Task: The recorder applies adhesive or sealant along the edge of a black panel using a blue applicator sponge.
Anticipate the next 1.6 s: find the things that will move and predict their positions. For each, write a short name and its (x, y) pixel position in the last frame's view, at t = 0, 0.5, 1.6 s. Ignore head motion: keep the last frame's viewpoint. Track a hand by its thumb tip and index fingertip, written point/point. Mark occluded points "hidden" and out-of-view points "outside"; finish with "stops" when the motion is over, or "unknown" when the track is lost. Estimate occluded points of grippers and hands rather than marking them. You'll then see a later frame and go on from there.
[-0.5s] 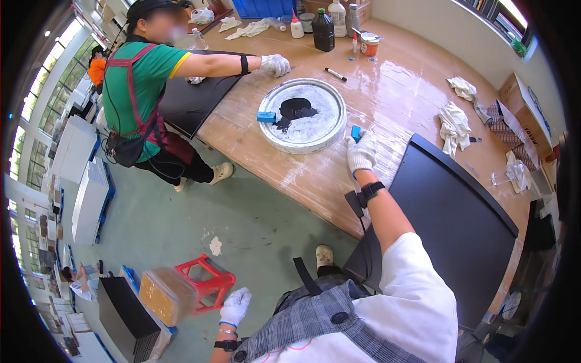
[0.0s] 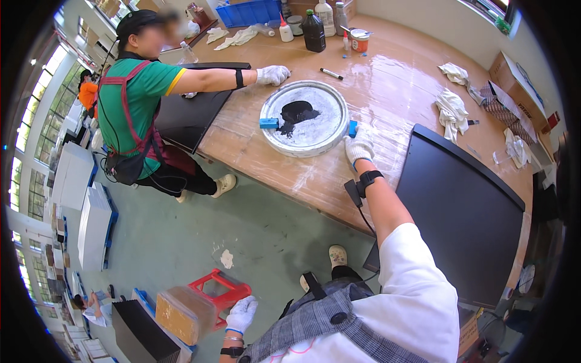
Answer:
left hand: (254, 304)/(251, 298) (245, 304)/(243, 297) (266, 282)/(266, 275)
right hand: (345, 137)/(358, 127) (357, 145)/(367, 139) (441, 277)/(440, 276)

